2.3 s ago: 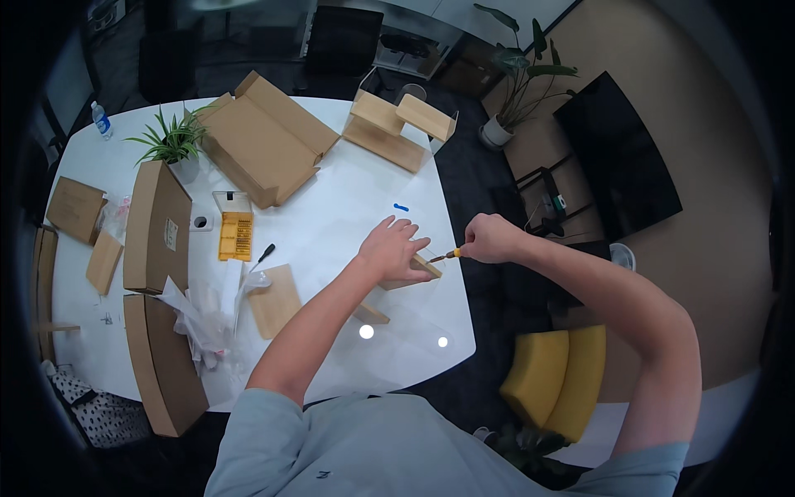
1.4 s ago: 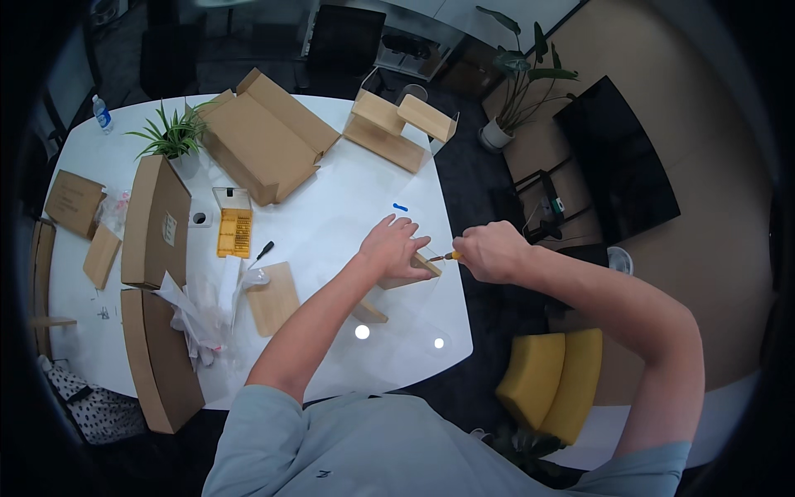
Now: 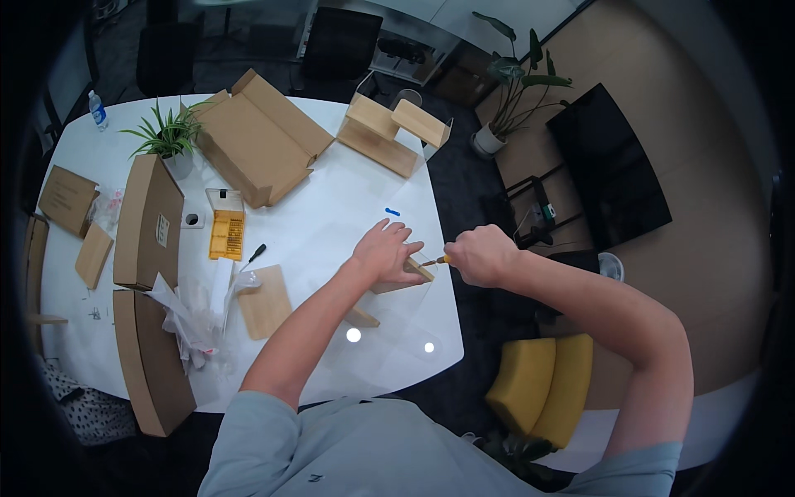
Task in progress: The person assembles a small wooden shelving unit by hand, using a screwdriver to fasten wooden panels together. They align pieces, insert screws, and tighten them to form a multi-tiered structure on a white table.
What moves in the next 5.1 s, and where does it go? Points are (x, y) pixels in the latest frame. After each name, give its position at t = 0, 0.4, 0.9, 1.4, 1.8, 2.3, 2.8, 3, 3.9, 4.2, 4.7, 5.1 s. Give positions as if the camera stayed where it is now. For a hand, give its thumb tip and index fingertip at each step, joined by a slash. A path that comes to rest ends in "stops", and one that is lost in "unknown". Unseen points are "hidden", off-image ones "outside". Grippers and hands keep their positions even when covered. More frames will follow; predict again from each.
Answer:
yellow-handled screwdriver: (446, 260) (451, 258) (451, 254) (429, 300) (401, 294) (404, 301) (427, 294) (427, 294) (404, 299) (447, 259) (455, 255) (464, 252)
left hand: (421, 280)/(417, 244) (424, 280)/(421, 244) (420, 283)/(418, 246) (411, 282)/(406, 230) (353, 282)/(325, 256) (269, 325)/(271, 329) (328, 316)/(324, 289) (329, 313)/(328, 291) (377, 248)/(363, 231) (358, 267)/(351, 242) (253, 269)/(245, 267) (367, 250)/(361, 233)
right hand: (458, 263)/(464, 261) (459, 262)/(465, 257) (469, 261)/(474, 257) (429, 304)/(433, 304) (399, 301)/(403, 300) (405, 310)/(409, 305) (417, 315)/(432, 285) (393, 341)/(392, 317) (406, 305)/(410, 302) (447, 266)/(450, 267) (408, 300)/(410, 297) (464, 256)/(465, 251)

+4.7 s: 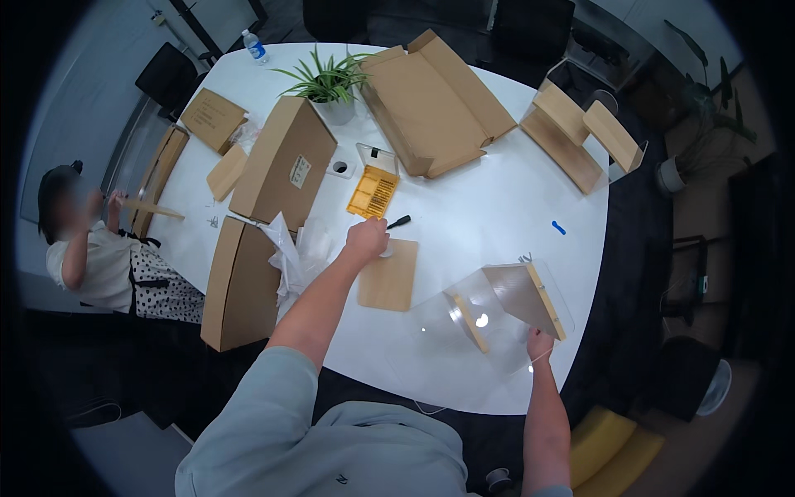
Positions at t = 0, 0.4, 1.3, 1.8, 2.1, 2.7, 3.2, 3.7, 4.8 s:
yellow-handled screwdriver: (598, 310) (608, 313) (590, 298) (587, 299) (581, 294) (588, 280) (598, 279) (577, 277) (583, 286)
left hand: (386, 237)/(379, 233) (507, 271)/(510, 247) (497, 304)/(504, 277) (486, 305)/(511, 280) (484, 304)/(511, 278) (492, 301)/(518, 272) (495, 304)/(522, 272) (488, 306)/(521, 269) (485, 304)/(516, 268)
right hand: (532, 326)/(535, 324) (606, 320)/(610, 314) (603, 311)/(599, 301) (600, 312)/(598, 301) (593, 303)/(589, 292) (596, 291)/(596, 281) (597, 283)/(605, 287) (588, 286)/(595, 280) (591, 294)/(602, 295)

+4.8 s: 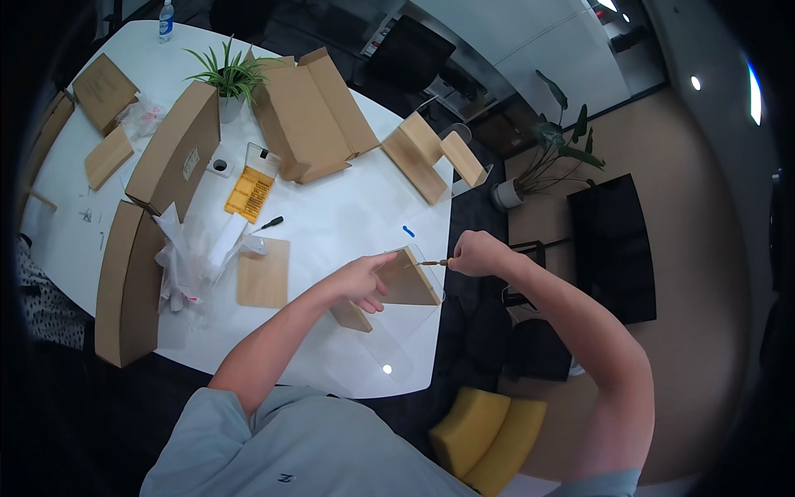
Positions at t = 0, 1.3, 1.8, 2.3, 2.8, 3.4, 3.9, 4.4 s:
yellow-handled screwdriver: (446, 262) (431, 259) (430, 260) (438, 260) (442, 256) (445, 258) (438, 258) (445, 256)
right hand: (456, 265)/(463, 265) (443, 262)/(440, 255) (446, 263)/(447, 260) (452, 266)/(446, 261) (452, 261)/(454, 255) (453, 262)/(455, 262) (449, 258)/(450, 250) (453, 257)/(461, 252)

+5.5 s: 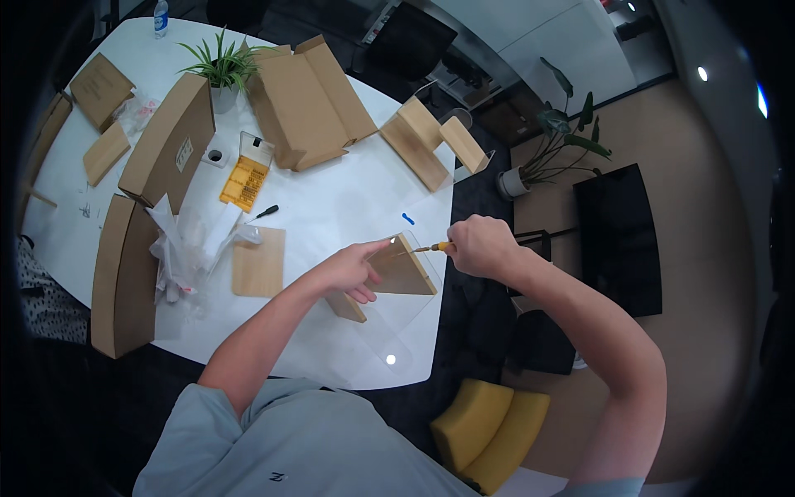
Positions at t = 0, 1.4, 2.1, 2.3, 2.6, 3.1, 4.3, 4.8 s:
right hand: (451, 253)/(464, 251) (453, 257)/(456, 248) (454, 259)/(455, 250) (454, 258)/(456, 249) (448, 248)/(450, 241) (450, 259)/(455, 252) stops

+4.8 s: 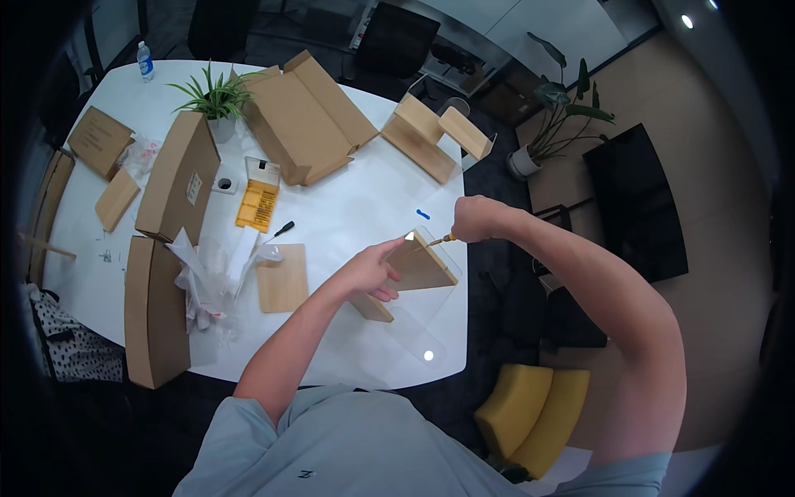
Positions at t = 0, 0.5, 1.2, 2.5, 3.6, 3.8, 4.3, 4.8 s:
yellow-handled screwdriver: (450, 237) (445, 242) (450, 239) (447, 242) (416, 299) (428, 300) stops
partly built wood and clear acrylic shelf: (402, 282) (401, 283) (403, 285) (403, 285) (370, 285) (370, 285) (392, 275) (380, 280)
left hand: (379, 271)/(398, 241) (377, 274)/(397, 243) (376, 276)/(396, 245) (381, 273)/(398, 243) (294, 268)/(295, 265) (303, 297)/(299, 281) (340, 298)/(341, 288) (329, 293)/(322, 291)
right hand: (461, 237)/(466, 236) (459, 245)/(464, 238) (456, 240)/(468, 247) (451, 241)/(464, 240) (414, 307)/(420, 300) (425, 309)/(440, 291) (398, 329)/(403, 311) (443, 250)/(443, 246)

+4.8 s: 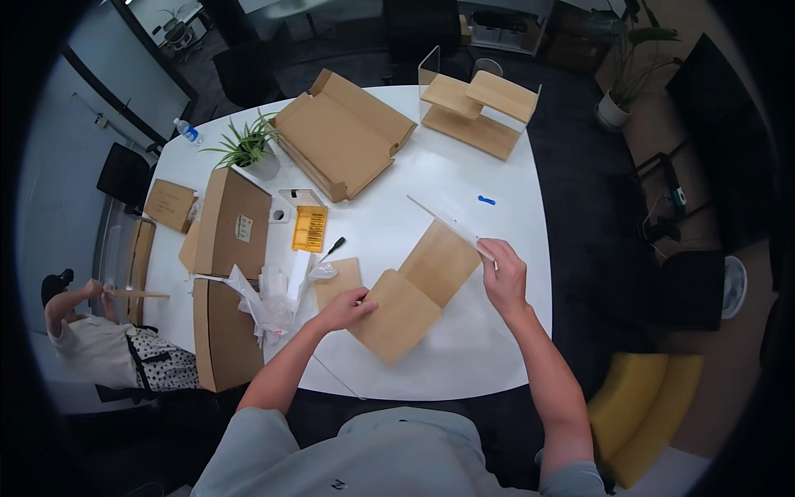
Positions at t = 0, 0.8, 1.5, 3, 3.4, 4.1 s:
partly built wood and clear acrylic shelf: (416, 291) (402, 314) (386, 326) stops
small rounded wooden panel: (338, 286) (338, 286) (338, 286) (334, 285) (332, 279) (394, 329)
left hand: (376, 305)/(373, 303) (375, 331)/(371, 332) (341, 319)/(337, 321) (319, 291)/(316, 293) (327, 289)/(331, 296) (373, 321)/(381, 326)
right hand: (481, 249)/(480, 244) (450, 248)/(448, 248) (448, 281)/(452, 273) (350, 279)/(360, 276) (342, 270)/(346, 271) (420, 321)/(422, 312)

